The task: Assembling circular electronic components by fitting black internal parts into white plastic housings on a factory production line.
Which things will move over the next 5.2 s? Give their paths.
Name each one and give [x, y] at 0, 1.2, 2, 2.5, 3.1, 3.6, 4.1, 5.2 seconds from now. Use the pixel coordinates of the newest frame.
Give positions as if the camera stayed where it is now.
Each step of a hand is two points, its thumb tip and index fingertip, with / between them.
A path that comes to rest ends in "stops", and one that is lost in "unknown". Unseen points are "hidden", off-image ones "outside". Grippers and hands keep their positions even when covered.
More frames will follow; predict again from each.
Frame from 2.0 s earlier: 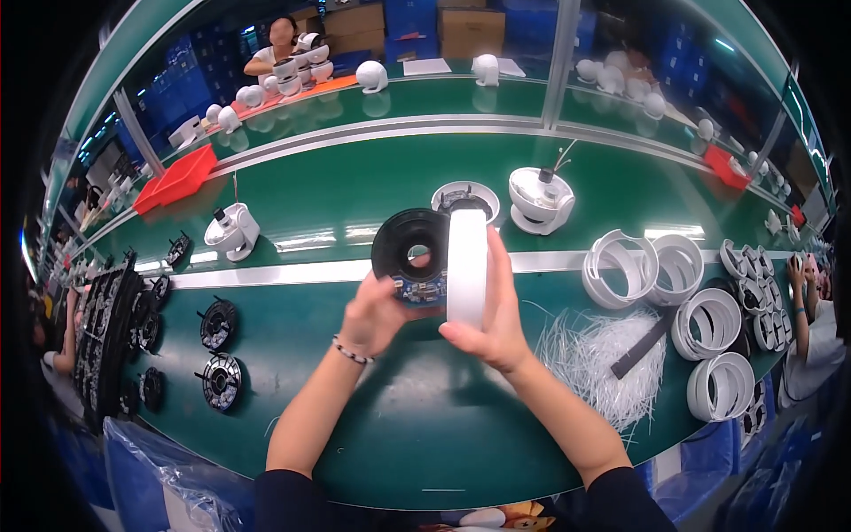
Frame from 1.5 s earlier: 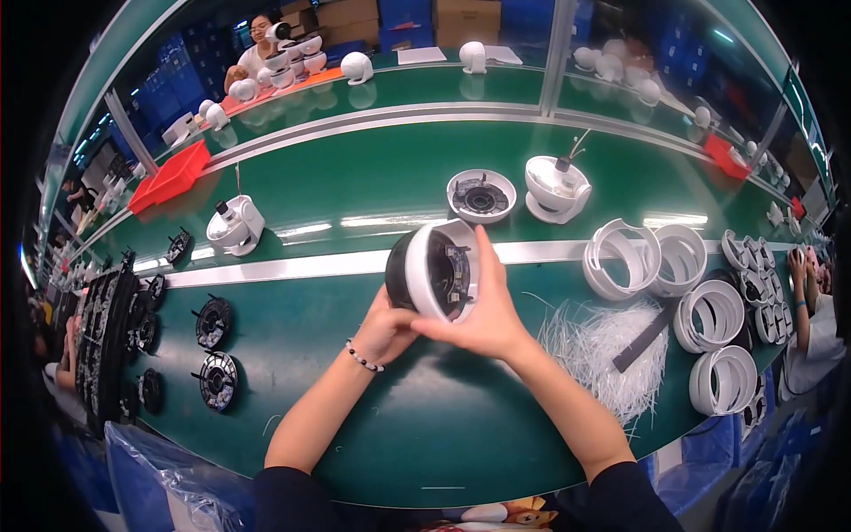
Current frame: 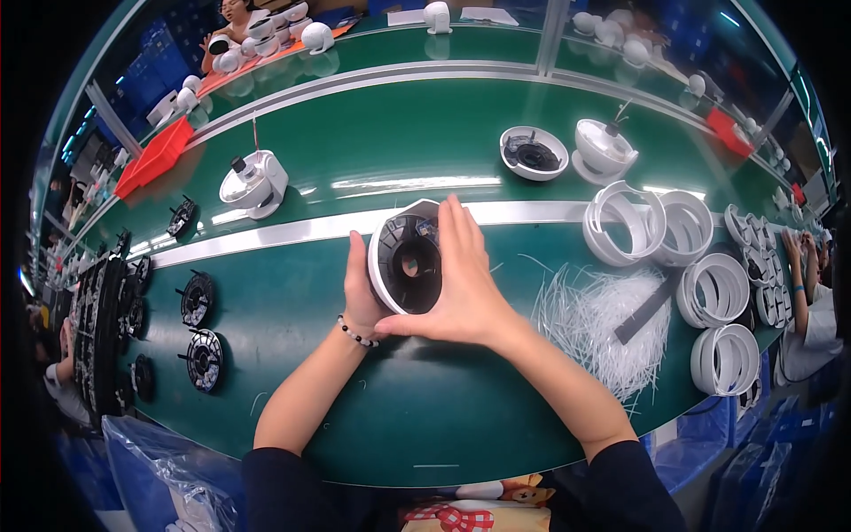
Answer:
black round electronic part: [411, 262] [420, 165] [595, 180] stops
white plastic ring housing: [410, 258] [422, 166] [595, 180] stops
black round electronic part: [197, 298] [197, 298] [188, 299] [279, 216] [351, 252] [348, 249] [338, 267] [335, 275]
white plastic ring housing: [626, 221] [613, 219] [503, 274] [407, 370] [413, 363] [411, 352] [352, 258] [335, 271]
left hand: [347, 227]/[427, 217] [408, 142]/[418, 146] [194, 283]/[178, 270] [297, 205]/[294, 195] [361, 247]/[343, 236] [368, 253]/[345, 233] [331, 277]/[363, 232] [315, 246]/[370, 238]
right hand: [389, 323]/[455, 204] [613, 240]/[620, 226] [544, 337]/[545, 327] [436, 407]/[401, 311] [456, 408]/[388, 322] [431, 383]/[431, 276] [359, 288]/[422, 196] [349, 312]/[399, 218]

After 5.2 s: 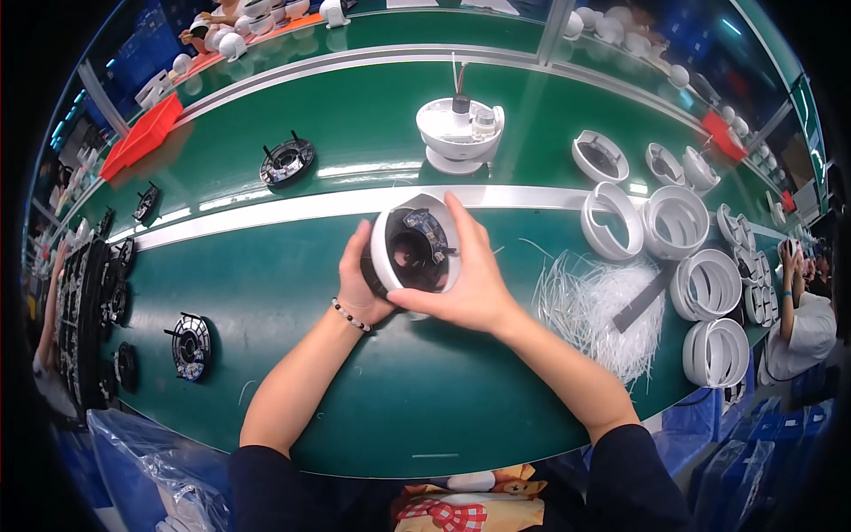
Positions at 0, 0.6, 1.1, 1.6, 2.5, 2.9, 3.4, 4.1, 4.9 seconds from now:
black round electronic part: [410, 250] [411, 249] [393, 257] [272, 165] [284, 158] stops
white plastic ring housing: [416, 245] [410, 246] [392, 257] [274, 163] [284, 158] stops
black round electronic part: [287, 161] [287, 161] [287, 161] [287, 161] [368, 165] [471, 220] [342, 214] [372, 221] [351, 234]
white plastic ring housing: [613, 219] [613, 219] [613, 219] [611, 217] [457, 330] [437, 334] [421, 348] [449, 365] [380, 235]
left hand: [361, 219]/[419, 214] [356, 209]/[427, 212] [370, 222]/[414, 209] [238, 170]/[251, 160] [358, 158]/[347, 141] [446, 204]/[455, 199] [333, 214]/[346, 200] [361, 218]/[365, 199] [335, 237]/[363, 212]
right hand: [403, 293]/[458, 193] [399, 302]/[446, 195] [389, 304]/[436, 193] [589, 245]/[604, 227] [426, 377]/[438, 366] [404, 410]/[394, 344] [426, 392]/[405, 320] [414, 412]/[421, 386] [362, 270]/[439, 182]

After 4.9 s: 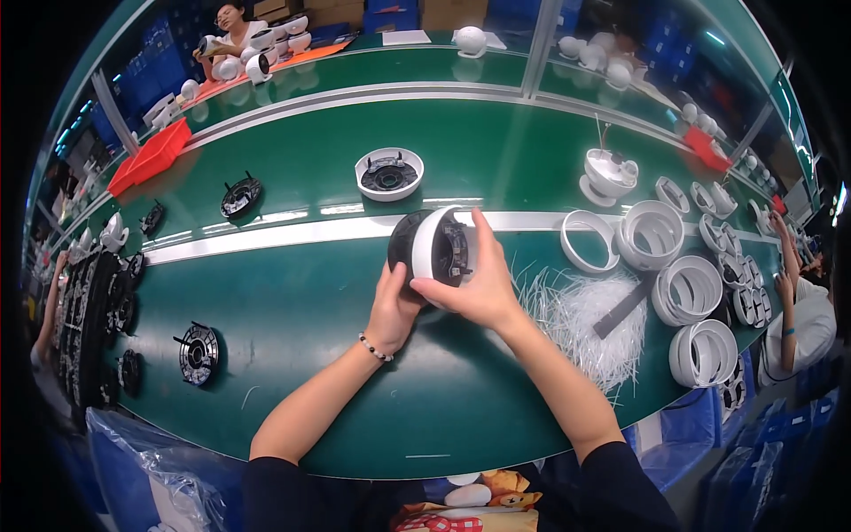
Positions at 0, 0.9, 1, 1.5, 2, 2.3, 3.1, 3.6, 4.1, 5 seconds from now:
black round electronic part: [425, 250] [374, 276] [369, 277] [351, 279] [335, 284] [319, 285] [288, 199] stops
white plastic ring housing: [445, 253] [374, 272] [367, 272] [347, 275] [325, 283] [311, 284] [288, 200] stops
black round electronic part: [241, 197] [241, 197] [241, 197] [241, 197] [241, 197] [241, 197] [241, 197] [253, 203] [231, 251] [259, 274]
white plastic ring housing: [589, 241] [589, 241] [589, 241] [589, 241] [589, 241] [589, 241] [573, 235] [411, 326] [408, 318] [395, 248]
left hand: [395, 257]/[415, 236] [342, 249]/[387, 243] [340, 250]/[385, 243] [329, 251]/[372, 242] [309, 246]/[367, 248] [312, 258]/[355, 245] [291, 159]/[287, 151] [283, 196]/[276, 188] [277, 244]/[270, 230] [311, 287]/[324, 248]
right hand: [423, 285]/[484, 210] [368, 318]/[421, 221] [363, 319]/[417, 221] [348, 324]/[399, 224] [340, 329]/[377, 231] [338, 331]/[361, 235] [507, 268]/[515, 269] [369, 394]/[357, 338] [351, 379]/[349, 318] [317, 311]/[346, 208]

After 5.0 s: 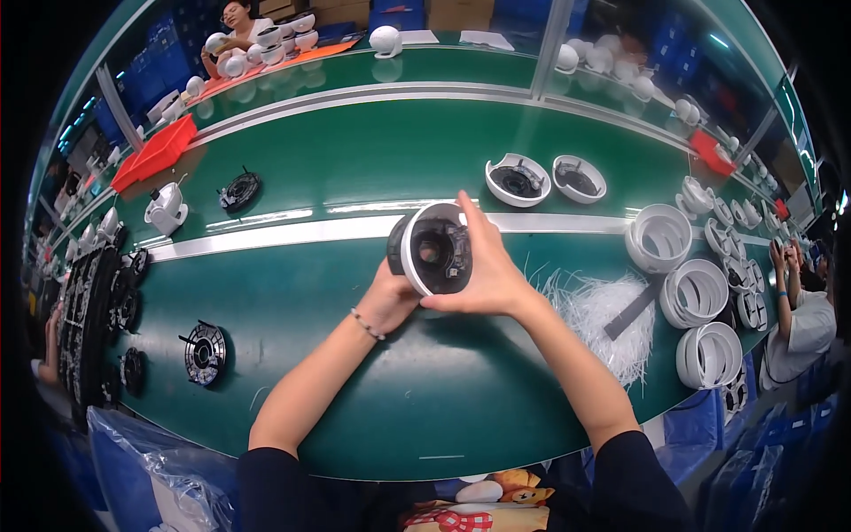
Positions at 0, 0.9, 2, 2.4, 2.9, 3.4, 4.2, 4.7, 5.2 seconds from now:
black round electronic part: [428, 250] [437, 249] [443, 234] [449, 234] [446, 233] [551, 190] [515, 156] stops
white plastic ring housing: [439, 249] [461, 239] [452, 227] [457, 222] [449, 223] [540, 189] [515, 157] stops
black round electronic part: [241, 192] [241, 192] [241, 192] [241, 192] [241, 192] [241, 192] [369, 171] [347, 188] [363, 225]
white plastic ring housing: [660, 235] [660, 235] [660, 235] [660, 235] [660, 235] [660, 235] [660, 235] [665, 230] [469, 295]
left hand: [417, 278]/[426, 237] [395, 254]/[440, 237] [379, 231]/[429, 234] [374, 237]/[432, 233] [373, 228]/[439, 234] [424, 178]/[436, 175] [341, 168]/[326, 167] [332, 200]/[333, 194] [362, 254]/[352, 217]
right hand: [432, 302]/[469, 194] [445, 264]/[471, 218] [421, 303]/[459, 206] [420, 320]/[445, 212] [425, 315]/[445, 214] [531, 238]/[560, 187] [684, 217]/[687, 214] [698, 215]/[699, 210] [512, 289]/[508, 242]

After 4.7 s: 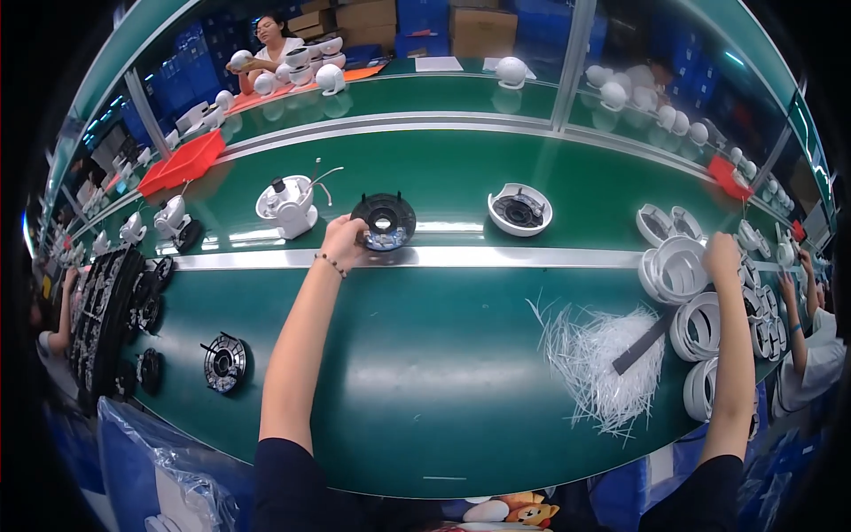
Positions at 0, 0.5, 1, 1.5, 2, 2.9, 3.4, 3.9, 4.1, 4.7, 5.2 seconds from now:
black round electronic part: [383, 222] [398, 261] [368, 271] [357, 296] [349, 304] [347, 304] [343, 306] [344, 305] [384, 283] [322, 202] [321, 199]
white plastic ring housing: [682, 265] [491, 324] [461, 341] [423, 279] [406, 286] [377, 295] [365, 303] [358, 303] [376, 277] [327, 200] [321, 199]
black round electronic part: [187, 234] [187, 234] [187, 234] [187, 234] [187, 234] [187, 234] [187, 234] [187, 234] [187, 234] [187, 234] [232, 232]
white plastic ring housing: hidden [675, 271] [675, 271] [675, 271] [675, 271] [675, 271] [675, 271] [675, 271] [675, 271] [671, 278] [483, 296]
left hand: [366, 226]/[368, 220] [393, 280]/[386, 245] [395, 291]/[393, 259] [384, 296]/[423, 271] [358, 280]/[402, 264] [331, 264]/[395, 262] [332, 266]/[397, 264] [345, 268]/[386, 262] [320, 246]/[363, 238] [305, 195]/[316, 191] [227, 225]/[222, 208]
right hand: [715, 249]/[717, 244] [531, 320]/[530, 276] [468, 384]/[462, 290] [410, 315]/[463, 235] [394, 326]/[457, 243] [374, 342]/[432, 244] [372, 349]/[412, 251] [368, 344]/[419, 247] [353, 322]/[414, 224] [692, 246]/[691, 243] [535, 294]/[535, 272]

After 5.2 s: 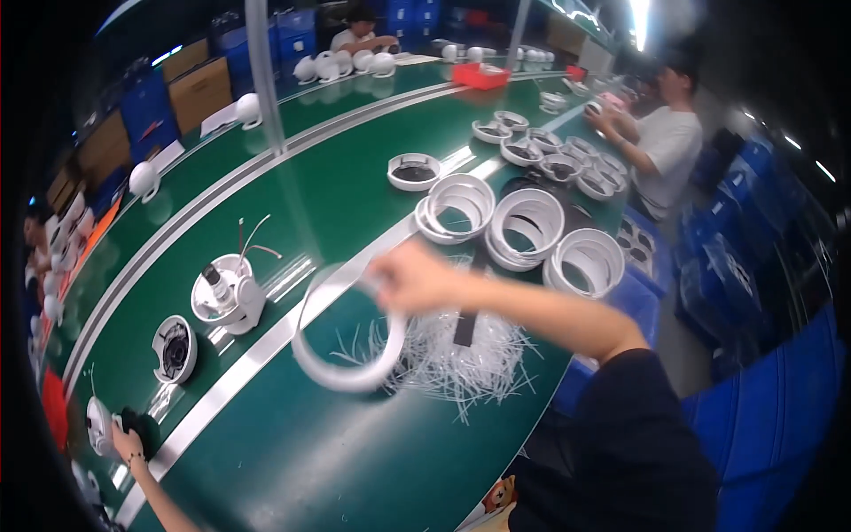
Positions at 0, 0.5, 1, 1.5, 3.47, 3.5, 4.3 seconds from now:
black round electronic part: [136, 434] [158, 414] [209, 447] [205, 480] [138, 433] [138, 424] [122, 424]
white plastic ring housing: [350, 327] [320, 450] [239, 420] [214, 435] [139, 428] [138, 419] [120, 427]
white plastic ring housing: [460, 205] [460, 205] [460, 205] [460, 205] [460, 205] [460, 205] [435, 193]
left hand: [126, 430]/[111, 418] [153, 410]/[152, 409] [232, 427]/[229, 413] [203, 451]/[208, 430] [129, 422]/[134, 399] [127, 412]/[132, 393] [86, 451]/[85, 444]
right hand: [386, 294]/[373, 277] [360, 475]/[291, 406] [251, 449]/[261, 344] [234, 456]/[230, 357] [201, 490]/[161, 393] [206, 467]/[174, 374] [406, 183]/[411, 179]

